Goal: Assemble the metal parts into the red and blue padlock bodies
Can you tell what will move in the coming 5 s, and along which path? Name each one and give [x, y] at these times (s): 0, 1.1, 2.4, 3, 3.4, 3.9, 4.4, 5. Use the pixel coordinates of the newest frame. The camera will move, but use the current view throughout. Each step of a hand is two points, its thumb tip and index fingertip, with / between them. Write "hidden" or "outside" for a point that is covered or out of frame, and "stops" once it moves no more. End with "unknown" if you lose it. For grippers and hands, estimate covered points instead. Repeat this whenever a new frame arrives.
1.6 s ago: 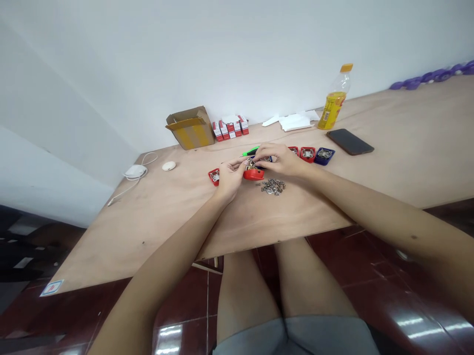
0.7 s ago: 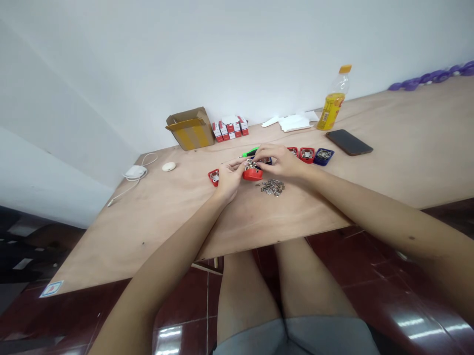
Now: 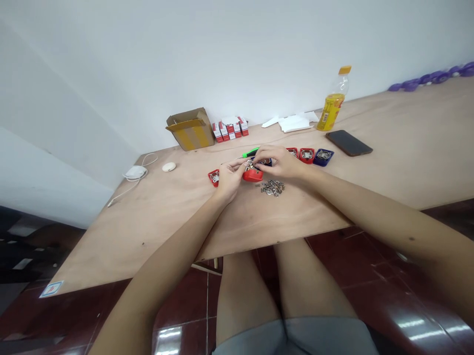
left hand: [253, 161]/[252, 160] [254, 162]/[252, 160] [252, 161]/[249, 159] [251, 161]/[247, 157] [247, 159]/[246, 151] [243, 155]/[245, 147] stops
right hand: [257, 165]/[253, 167] [256, 166]/[255, 167] [255, 165]/[251, 163] [257, 162]/[251, 161] [257, 161]/[251, 159] [258, 161]/[247, 154] [258, 162]/[250, 160] [258, 161]/[250, 160]

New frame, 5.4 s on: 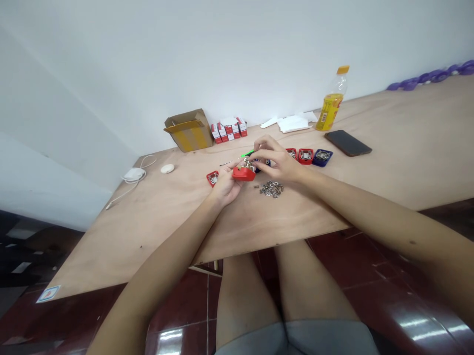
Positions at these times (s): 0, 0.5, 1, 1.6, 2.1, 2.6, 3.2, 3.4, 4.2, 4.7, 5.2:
red padlock body: [244, 173] [253, 173] [257, 175] [256, 175] [255, 175] [256, 176] [247, 168] [246, 170] [244, 168] [247, 169] [252, 175]
left hand: [248, 161]/[247, 152] [248, 159]/[246, 156] [251, 163]/[250, 157] [251, 164]/[252, 158] [251, 164]/[253, 158] [252, 163]/[252, 158] [240, 156]/[239, 153] [240, 156]/[239, 154] [237, 155]/[235, 154] [242, 158]/[240, 157] [252, 163]/[249, 162]
right hand: [256, 163]/[249, 162] [255, 162]/[250, 163] [251, 162]/[251, 161] [249, 161]/[251, 163] [250, 160]/[253, 164] [253, 163]/[253, 167] [259, 178]/[268, 182] [256, 175]/[265, 185] [262, 179]/[264, 182] [257, 164]/[254, 165] [253, 165]/[249, 166]

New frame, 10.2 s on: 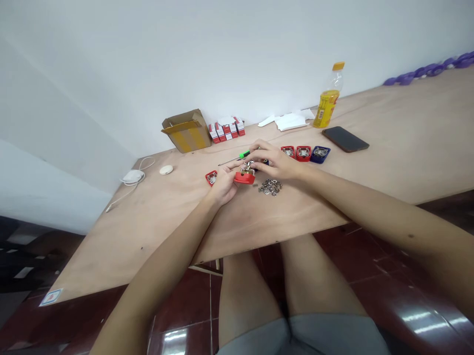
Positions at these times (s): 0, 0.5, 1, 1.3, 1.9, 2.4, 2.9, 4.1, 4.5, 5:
red padlock body: [244, 176] [254, 172] [257, 172] [257, 171] [256, 171] [256, 171] [246, 166] stops
left hand: [250, 165]/[247, 163] [249, 161]/[246, 158] [253, 164]/[250, 160] [253, 164]/[249, 160] [252, 163]/[247, 159] [251, 165]/[249, 161] [239, 156]/[237, 152] [251, 170]/[242, 150] [254, 171]/[244, 159] [255, 171]/[247, 163]

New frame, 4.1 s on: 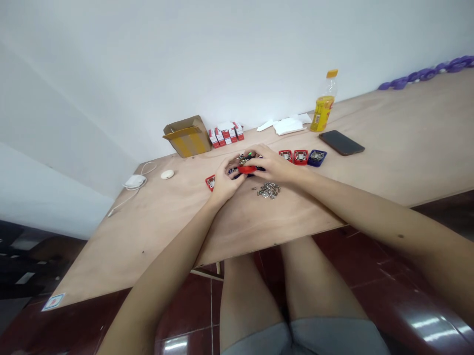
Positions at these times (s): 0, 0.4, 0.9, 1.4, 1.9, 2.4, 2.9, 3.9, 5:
red padlock body: [247, 167] [247, 167] [246, 169] [244, 168] [250, 164] [273, 152] [274, 159] [270, 159] [270, 159]
blue padlock body: [259, 167] [259, 167] [259, 167] [259, 167] [259, 167] [259, 167] [259, 167] [259, 159] [246, 170]
left hand: [250, 174]/[241, 155] [252, 175]/[243, 163] [253, 175]/[246, 167] [253, 175]/[245, 164] [252, 174]/[246, 157] [246, 167]/[241, 160] [246, 167]/[243, 163] [245, 169]/[241, 154] [246, 180]/[250, 159]
right hand: [251, 172]/[243, 171] [252, 170]/[246, 161] [251, 172]/[253, 170] [255, 176]/[246, 168] [258, 174]/[249, 152] [276, 163]/[268, 143] [275, 167]/[266, 151] [259, 168]/[263, 155] [253, 179]/[244, 164]

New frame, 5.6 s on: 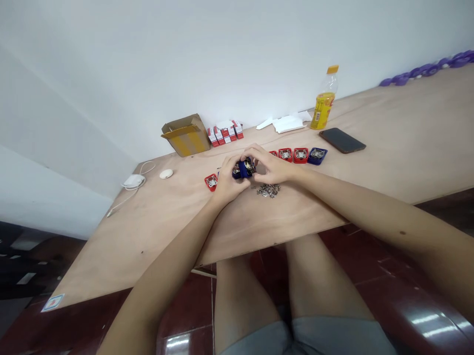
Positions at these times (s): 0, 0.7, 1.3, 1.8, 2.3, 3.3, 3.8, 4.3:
blue padlock body: [247, 168] [245, 166] [251, 176] [246, 179] stops
small metal part: hidden hidden hidden hidden hidden [270, 176] [257, 159] [250, 163]
left hand: [246, 178]/[248, 158] [241, 177]/[245, 155] [248, 170]/[252, 159] [242, 163]/[243, 166] [239, 162]/[241, 164] [242, 163]/[243, 166] stops
right hand: [257, 177]/[241, 163] [257, 159]/[245, 156] [251, 159]/[257, 165] [253, 168]/[261, 171] [268, 185]/[269, 173] [272, 183]/[272, 181] [257, 158]/[258, 160] [250, 162]/[250, 162]

